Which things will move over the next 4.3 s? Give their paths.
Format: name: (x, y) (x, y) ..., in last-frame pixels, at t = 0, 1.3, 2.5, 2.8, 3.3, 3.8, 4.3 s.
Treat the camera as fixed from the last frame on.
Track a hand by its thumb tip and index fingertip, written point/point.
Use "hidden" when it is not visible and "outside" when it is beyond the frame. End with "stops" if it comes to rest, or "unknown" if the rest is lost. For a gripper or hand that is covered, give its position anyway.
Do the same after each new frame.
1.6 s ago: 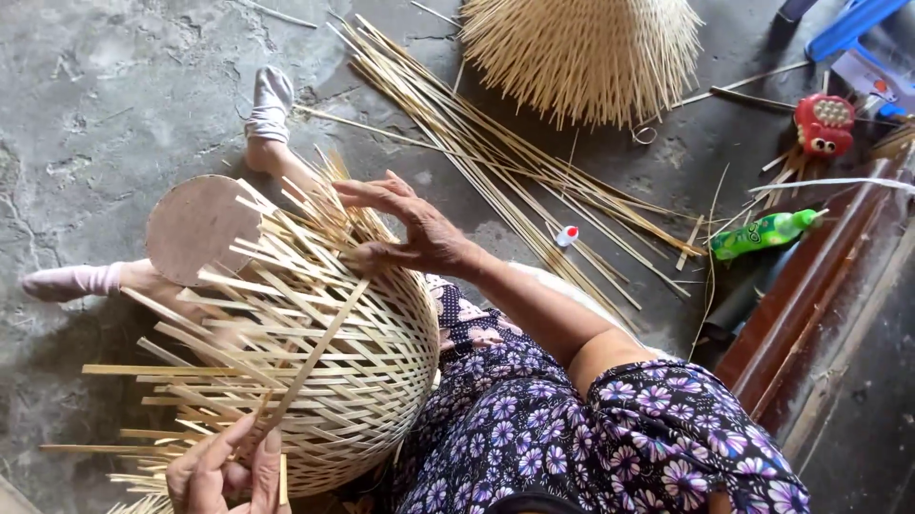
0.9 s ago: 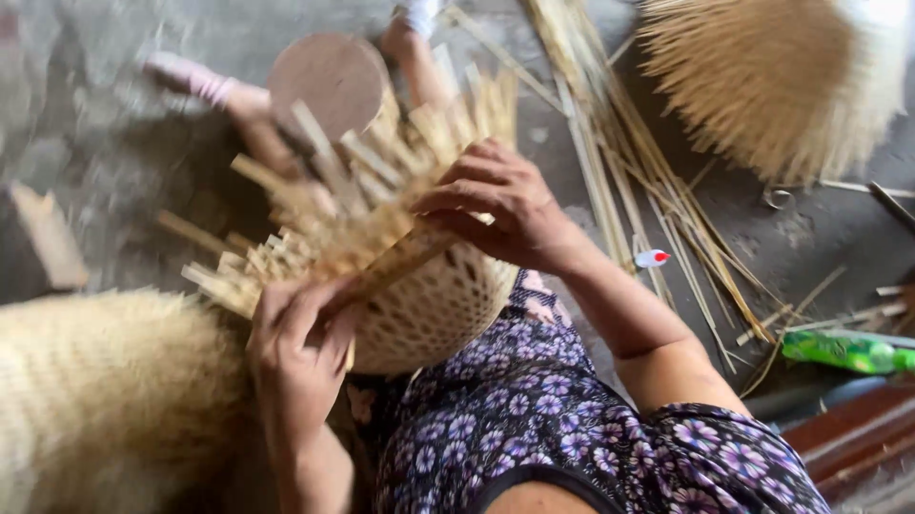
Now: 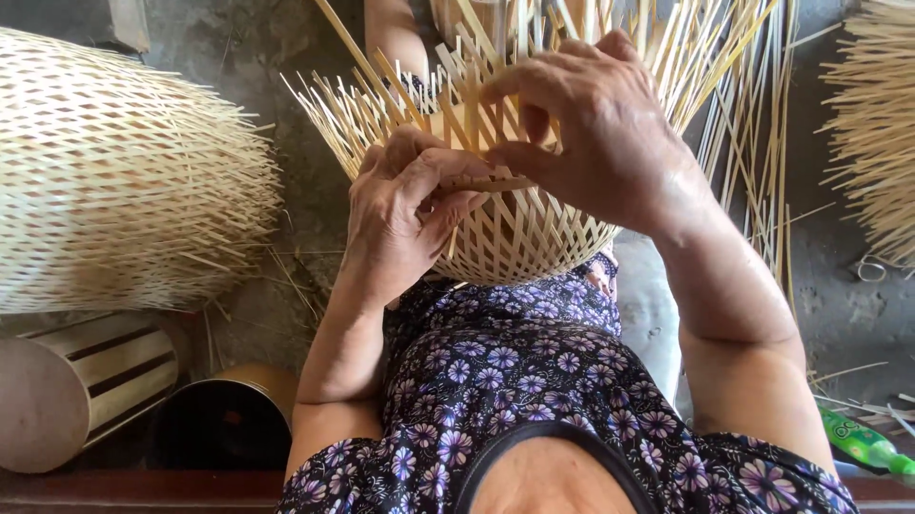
unfinished woven bamboo basket with rim band: (515, 193) (526, 183) (532, 181) (548, 183) (545, 186) (564, 183) (563, 187)
left hand: (486, 196)/(477, 166) (501, 179)/(490, 170) (513, 169)/(504, 150) (525, 172)/(524, 145) (524, 169)/(522, 138) (562, 160)/(558, 96) (531, 170)/(530, 119)
right hand: (494, 151)/(499, 113) (513, 136)/(528, 121) (574, 123)/(596, 87) (556, 144)/(569, 132) (564, 164)/(587, 155) (574, 160)/(586, 142) (612, 156)/(606, 135)

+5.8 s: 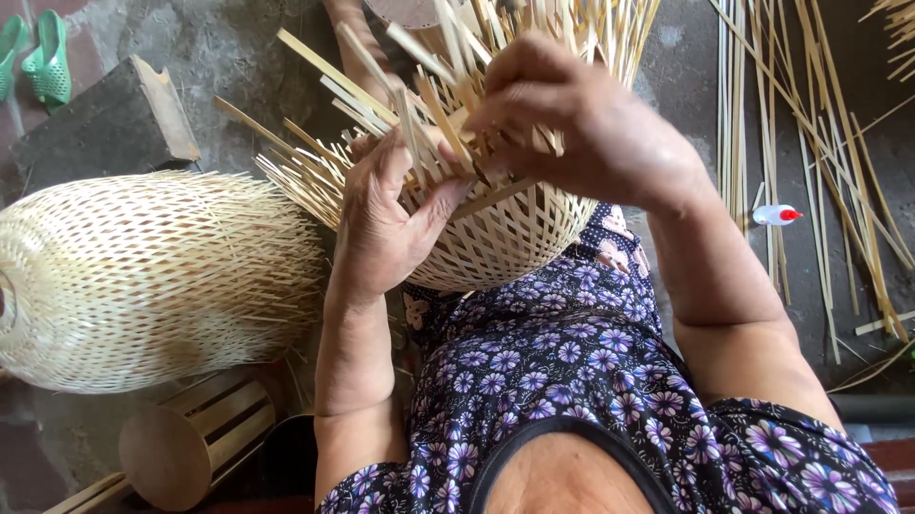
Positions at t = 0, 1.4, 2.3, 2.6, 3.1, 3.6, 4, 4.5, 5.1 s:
unfinished woven bamboo basket with rim band: (486, 193) (474, 200) (461, 203) (457, 200) (447, 196) (444, 199) (444, 199) (436, 204) (425, 214)
left hand: (473, 186)/(456, 143) (477, 179)/(432, 124) (455, 183)/(402, 130) (449, 182)/(408, 146) (448, 166)/(371, 103) (409, 193)/(396, 181) (416, 192)/(394, 185) (390, 191)/(378, 188) (390, 211)/(357, 200)
right hand: (485, 157)/(478, 131) (471, 154)/(479, 139) (455, 170)/(447, 139) (436, 174)/(456, 149) (432, 172)/(442, 145) (425, 170)/(428, 144) (434, 167)/(446, 147) (437, 172)/(441, 141) (465, 156)/(459, 122)

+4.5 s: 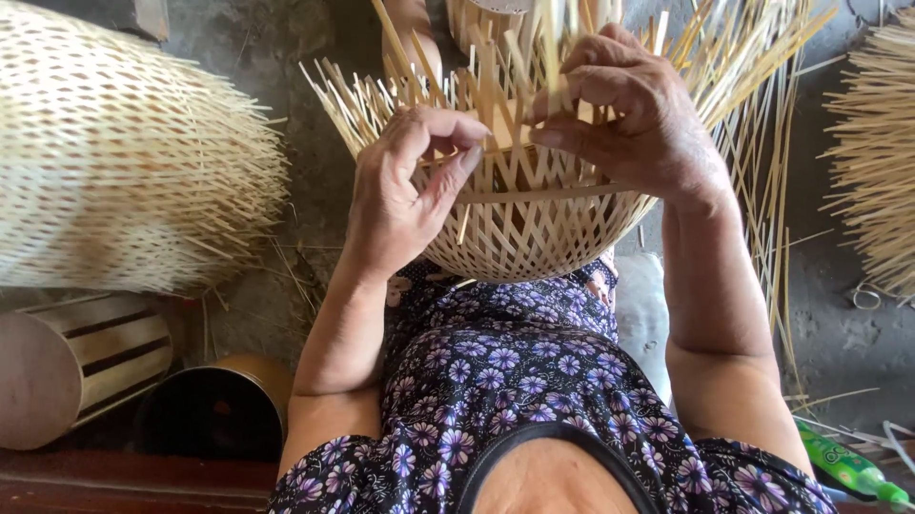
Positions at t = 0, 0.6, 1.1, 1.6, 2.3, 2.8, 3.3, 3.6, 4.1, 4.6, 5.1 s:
unfinished woven bamboo basket with rim band: (522, 178) (522, 183) (530, 183) (553, 184) (553, 179) (551, 179) (550, 180) (540, 180) stops
left hand: (479, 150)/(473, 142) (478, 170)/(466, 144) (538, 171)/(534, 140) (529, 165)/(518, 155) (531, 166)/(516, 165) (533, 172)/(518, 161) (529, 171)/(520, 161) (528, 174)/(520, 165) (527, 154)/(514, 141) (520, 146)/(515, 124) (527, 137)/(512, 118)
right hand: (532, 147)/(549, 118) (583, 139)/(594, 104) (581, 155)/(599, 123) (589, 172)/(597, 124) (557, 158)/(599, 112) (556, 152)/(581, 113) (545, 156)/(556, 113) (545, 153)/(559, 106) (535, 182)/(549, 153) (542, 167)/(596, 65) (550, 151)/(565, 116)

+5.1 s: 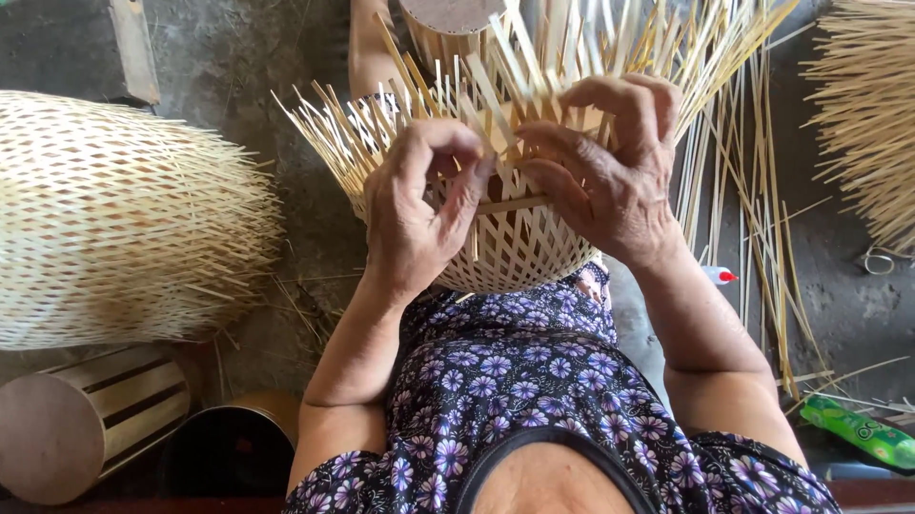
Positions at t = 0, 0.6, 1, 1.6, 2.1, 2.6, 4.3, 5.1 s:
unfinished woven bamboo basket with rim band: (503, 186) (497, 188) (494, 188) (492, 189) (498, 192) (505, 184) (555, 148) hidden
left hand: (488, 150)/(469, 134) (484, 142)/(460, 114) (481, 144)/(462, 134) (476, 140)/(424, 95) (487, 132)/(467, 132) (462, 206)/(416, 142) (494, 206)/(424, 172) unknown
right hand: (514, 161)/(524, 127) (511, 158)/(527, 144) (509, 169)/(522, 153) (505, 163)/(521, 151) stops

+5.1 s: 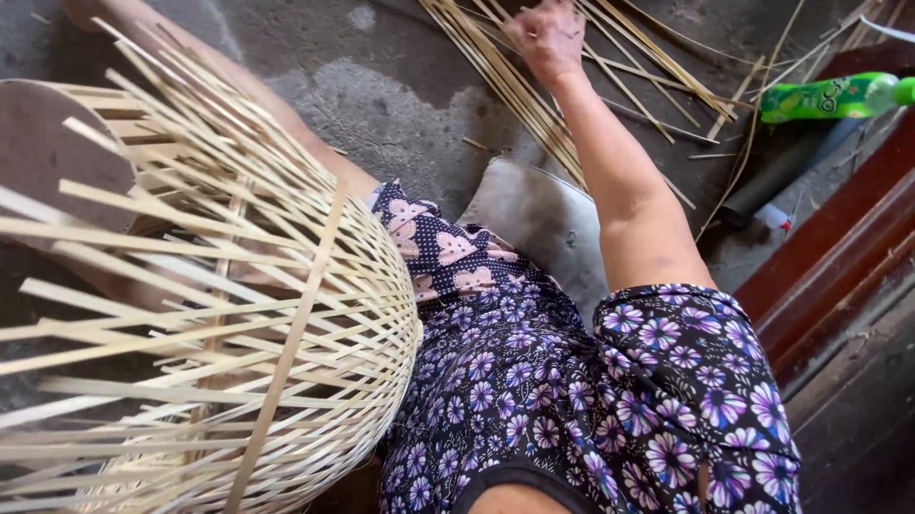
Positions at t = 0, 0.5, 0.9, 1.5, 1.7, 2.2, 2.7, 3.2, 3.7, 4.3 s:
unfinished woven bamboo basket with rim band: hidden hidden hidden (215, 372) (188, 423) (177, 455) (173, 449) (173, 442) (193, 390) (222, 341)
long thin bamboo strip: hidden hidden outside (295, 326) (240, 409) (193, 385) (177, 373) (172, 352) (210, 262) (163, 187)
right hand: (501, 42)/(511, 39) outside outside (285, 307)/(270, 310) (247, 408)/(211, 414) (197, 388)/(193, 382) (187, 360)/(185, 356) (184, 376)/(182, 367) (271, 262)/(234, 240) (527, 147)/(565, 90)

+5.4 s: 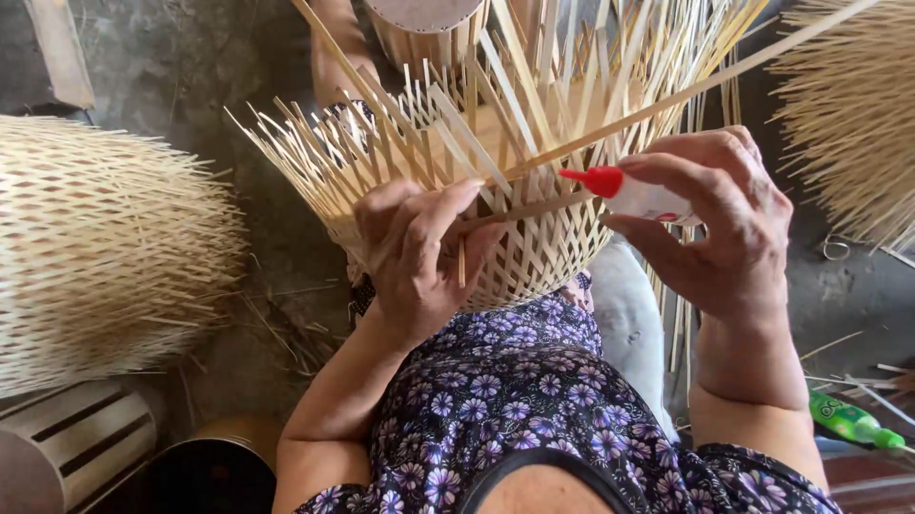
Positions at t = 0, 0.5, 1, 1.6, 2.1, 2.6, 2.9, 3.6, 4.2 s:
unfinished woven bamboo basket with rim band: (479, 197) (465, 198) (466, 195) (464, 195) (472, 193) (519, 174) (501, 175) (480, 208) (488, 211)
small glue bottle with red nozzle: (640, 193) (586, 190) (569, 187) (581, 200) (701, 146) (644, 204) (624, 214) hidden hidden
long thin bamboo strip: (672, 100) (656, 100) (644, 92) (645, 105) (650, 89) (572, 122) (602, 106) (632, 156) (638, 137)
left hand: (508, 230)/(470, 188) (507, 233)/(470, 193) (507, 227)/(473, 190) (506, 234)/(472, 195) (497, 230)/(457, 195) (494, 227)/(450, 196) (488, 233)/(443, 199) (509, 239)/(471, 209) (513, 246)/(446, 196)
right hand: (605, 218)/(639, 159) (561, 218)/(563, 163) (561, 231)/(551, 163) (566, 230)/(568, 167) (671, 177)/(739, 116) (633, 201)/(649, 186) (615, 202)/(648, 173) (542, 203)/(549, 176) (531, 191)/(532, 171)

